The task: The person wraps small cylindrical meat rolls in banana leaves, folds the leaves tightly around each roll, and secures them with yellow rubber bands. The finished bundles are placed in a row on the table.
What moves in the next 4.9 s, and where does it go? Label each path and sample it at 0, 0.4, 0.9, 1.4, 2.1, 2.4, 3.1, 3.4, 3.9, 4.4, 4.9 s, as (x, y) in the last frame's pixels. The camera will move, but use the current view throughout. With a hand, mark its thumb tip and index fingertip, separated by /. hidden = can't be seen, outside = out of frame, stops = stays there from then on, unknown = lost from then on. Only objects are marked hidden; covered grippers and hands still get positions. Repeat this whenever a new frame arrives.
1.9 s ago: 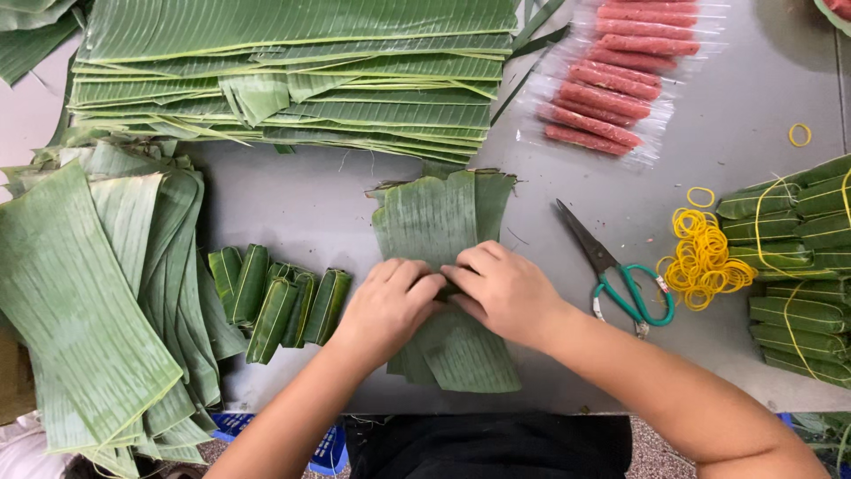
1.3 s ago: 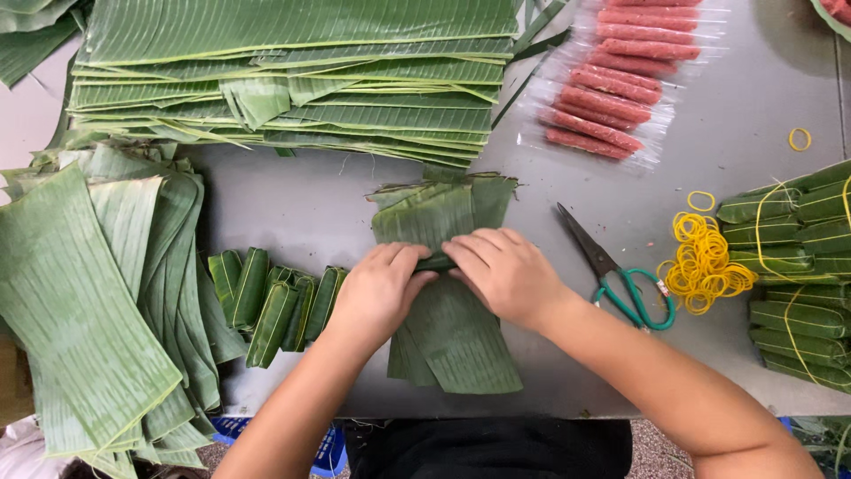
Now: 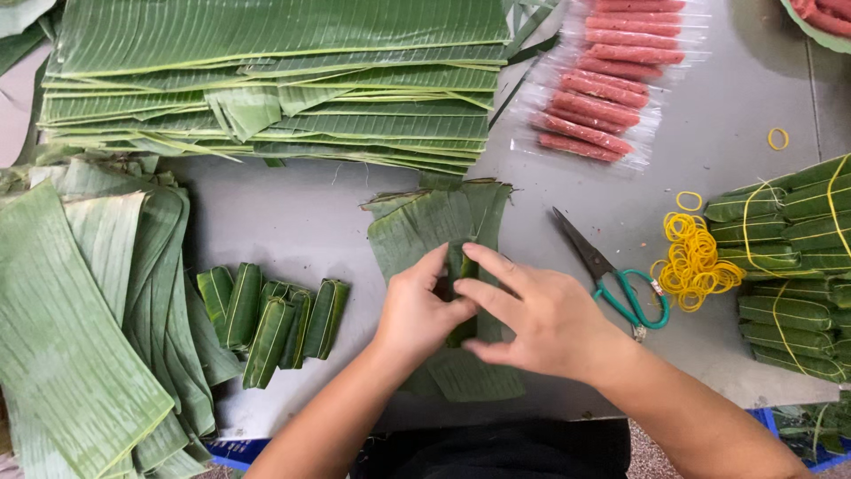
rolled banana leaf bundle: (460, 293) (491, 294) (471, 299) (484, 311) (502, 327) (509, 338) (477, 301) (460, 286) (455, 270) (386, 238) (469, 298)
yellow rubber band: hidden hidden hidden hidden hidden hidden hidden hidden (475, 318) (450, 301) (479, 307)
left hand: (476, 298)/(467, 259) (475, 361)/(473, 240) (472, 317)/(473, 261) (450, 329)/(519, 308) (485, 369)/(508, 280) (504, 372)/(506, 283) (484, 354)/(468, 244) (453, 338)/(476, 242) (475, 324)/(440, 223) (424, 282)/(403, 208) (489, 344)/(443, 235)
right hand: (474, 345)/(462, 286) (495, 357)/(482, 280) (466, 336)/(467, 288) (466, 340)/(462, 315) (516, 301)/(501, 287) (521, 299)/(496, 285) (637, 208)/(635, 209) (504, 289)/(502, 291) (504, 350)/(501, 345) (520, 380)/(501, 361) (499, 329)/(461, 300)

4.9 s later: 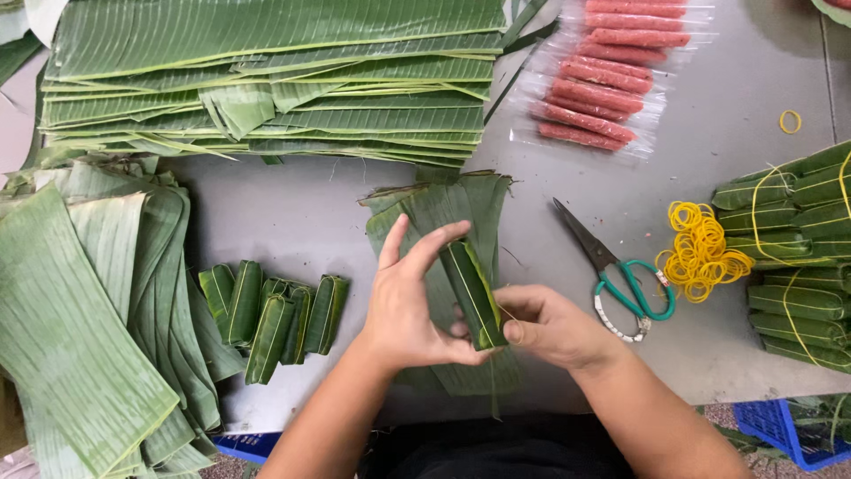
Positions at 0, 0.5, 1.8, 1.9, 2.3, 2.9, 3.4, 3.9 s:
rolled banana leaf bundle: (472, 294) (447, 388) (300, 342) stops
yellow rubber band: (481, 303) (486, 380) hidden hidden hidden hidden hidden hidden
large banana leaf sheet: hidden hidden hidden hidden (479, 157) (482, 156) (622, 141) (498, 161)
torn banana leaf piece: hidden hidden hidden hidden hidden hidden (307, 227) (368, 234)
dull green banana leaf wrapper: (441, 286) (441, 286) (449, 297) (479, 362) stops
left hand: (491, 342)/(443, 232) (439, 443)/(467, 316) (472, 380)/(465, 329) (476, 362)/(464, 314) (395, 231)/(406, 210) (372, 226)/(388, 209) (255, 230)/(253, 198) (336, 231)/(358, 208)
right hand: (501, 326)/(463, 296) (490, 333)/(469, 341) unknown

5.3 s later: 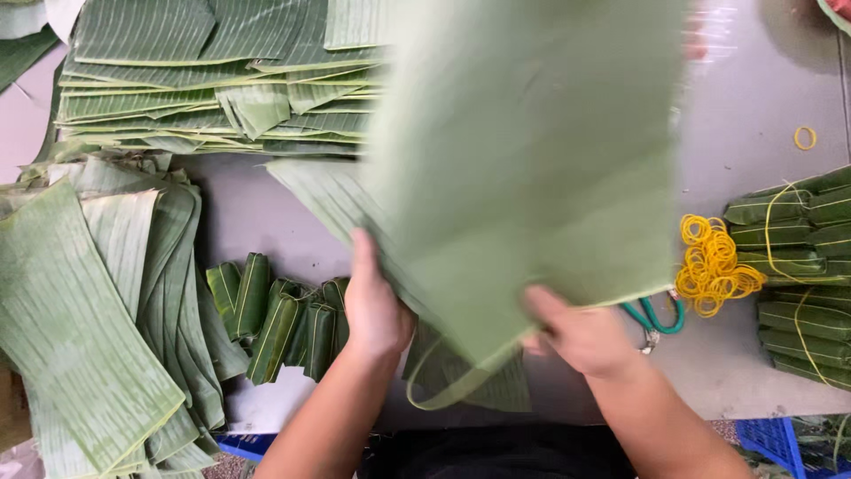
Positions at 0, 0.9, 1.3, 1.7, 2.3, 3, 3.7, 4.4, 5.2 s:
large banana leaf sheet: (532, 173) (332, 236) (264, 185) (372, 193) (250, 240) (95, 298) stops
torn banana leaf piece: (332, 202) (510, 270) (500, 269) (233, 152) hidden hidden hidden hidden hidden
narrow banana leaf scraps: hidden (654, 238) (831, 180) (533, 195) (771, 117) (339, 237) (376, 235) (355, 187) (319, 214)
pale banana leaf sheet: (362, 23) (362, 23) (362, 23) (362, 23) (362, 23) (362, 23) (395, 5) (442, 152) (636, 162)
left hand: (363, 239)/(394, 217) (327, 250)/(338, 219) (320, 249)/(328, 226) (398, 272)/(393, 246) unknown
right hand: (538, 297)/(522, 289) (644, 315)/(635, 294) (797, 231)/(765, 214) (525, 258)/(526, 237) (823, 268)/(801, 267) (638, 386)/(620, 383) (416, 33)/(418, 2) (546, 223)/(512, 242) (699, 305)/(683, 339)

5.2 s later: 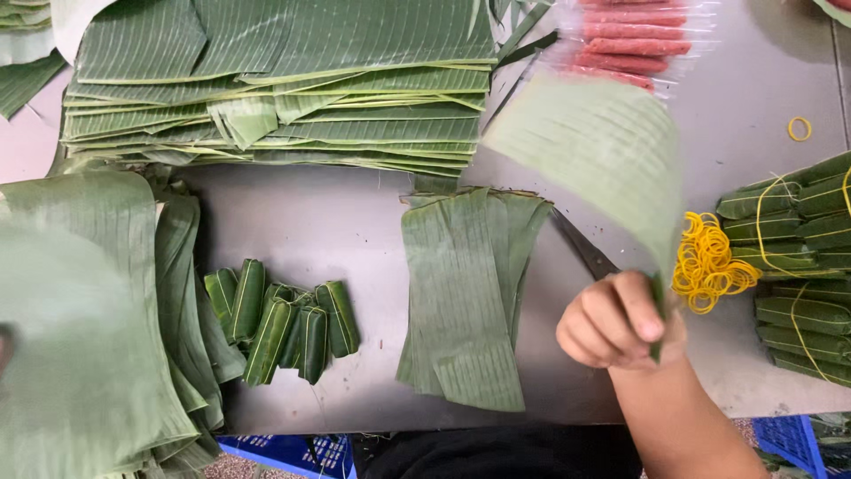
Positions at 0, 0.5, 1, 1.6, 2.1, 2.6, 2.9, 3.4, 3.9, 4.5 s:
narrow banana leaf scraps: (298, 225) (270, 246) hidden hidden hidden hidden hidden hidden hidden hidden
pale banana leaf sheet: (598, 160) (483, 238) (473, 214) (471, 343) (444, 297) (463, 300) (459, 297) (456, 297) (455, 293) (447, 285)
plastic-wrapped pink meat roll: (572, 145) (572, 145) (572, 145) (572, 145) (578, 143) (515, 226) (459, 329) (456, 327) hidden hidden
right hand: (669, 303)/(654, 338) (497, 360)/(469, 377) (526, 292)/(521, 269) (511, 358)/(481, 312) (571, 168)/(579, 149) (532, 254)/(530, 242) (494, 340)/(488, 331) (475, 345)/(482, 331) (475, 335)/(467, 312) (483, 313)/(459, 284)

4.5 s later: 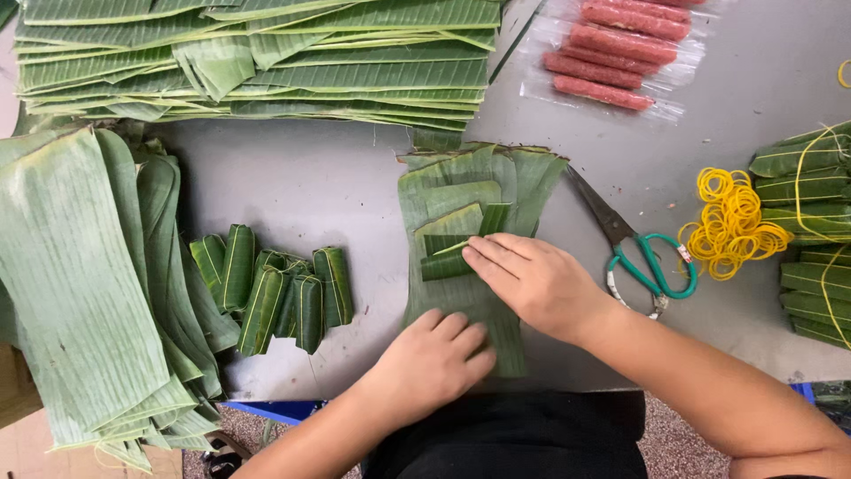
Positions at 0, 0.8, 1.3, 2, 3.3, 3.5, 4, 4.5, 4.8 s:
pale banana leaf sheet: (459, 255) (475, 280) (468, 266) (456, 224) (475, 291) (467, 318) (491, 350) (493, 336) (494, 327)
dull green banana leaf wrapper: (463, 286) (475, 258) (473, 258) (461, 227) (471, 297) (463, 325) (489, 357) (493, 342) (495, 333)
left hand: (474, 381)/(481, 355) (472, 301)/(461, 285) (460, 277)/(457, 260) (446, 248)/(441, 211) (477, 357)/(461, 248) (471, 332)/(480, 263) (477, 357)/(506, 294) (465, 345)/(523, 323) (491, 351)/(502, 276)
right hand: (498, 286)/(472, 255) (496, 324)/(484, 292) (490, 295)/(485, 268) (474, 244)/(462, 205) (482, 340)/(464, 274) (473, 355)/(458, 291) (483, 370)/(465, 342) (469, 365)/(469, 331) (502, 359)/(492, 291)

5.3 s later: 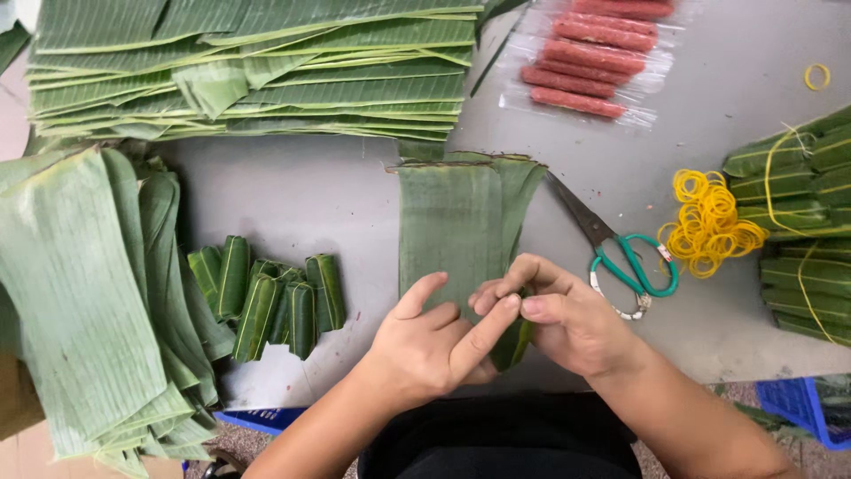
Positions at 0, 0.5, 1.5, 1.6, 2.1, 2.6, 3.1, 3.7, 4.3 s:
pale banana leaf sheet: (511, 339) (532, 321) (500, 313) (484, 315) (440, 303) (435, 282) (443, 297) (449, 327) (495, 362)
yellow rubber band: hidden hidden (544, 284) (536, 287) (496, 304) (452, 323) (431, 295) (452, 346) (528, 367)
dull green banana leaf wrapper: (511, 339) (532, 321) (500, 313) (484, 315) (440, 303) (435, 282) (443, 297) (449, 327) (495, 362)
left hand: (491, 358)/(509, 294) (535, 363)/(520, 270) (497, 378)/(501, 259) (468, 372)/(491, 260) (411, 356)/(446, 251) (457, 341)/(415, 230) (421, 319)/(455, 249) (494, 355)/(409, 279) (494, 444)/(498, 304)
right hand: (526, 305)/(508, 296) (603, 256)/(582, 239) (566, 272)/(569, 262) (527, 285)/(529, 275) (474, 291)/(474, 284) (482, 360)/(482, 359) (475, 360)/(475, 335) (493, 316)/(461, 274) (536, 315)/(497, 302)

